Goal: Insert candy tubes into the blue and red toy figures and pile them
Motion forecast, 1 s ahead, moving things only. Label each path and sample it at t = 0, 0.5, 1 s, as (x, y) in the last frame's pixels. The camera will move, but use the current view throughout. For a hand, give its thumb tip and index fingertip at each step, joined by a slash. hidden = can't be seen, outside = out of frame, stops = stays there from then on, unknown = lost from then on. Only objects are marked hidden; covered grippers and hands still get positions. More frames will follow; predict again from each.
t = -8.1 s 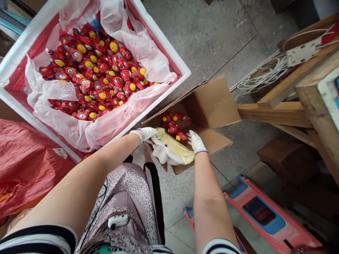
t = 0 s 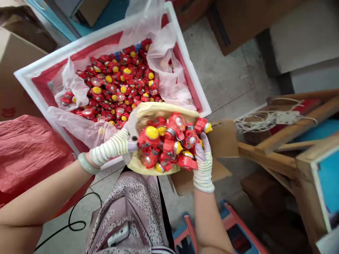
pale yellow plastic scoop: (158, 138) (214, 177) (112, 114)
bunch of red toy figures: (171, 143) (181, 146) (181, 146)
left hand: (145, 141)/(140, 120) (213, 178)/(227, 184) (106, 122)/(92, 112)
right hand: (197, 144)/(201, 133) (200, 163)/(199, 156) (200, 129)/(201, 125)

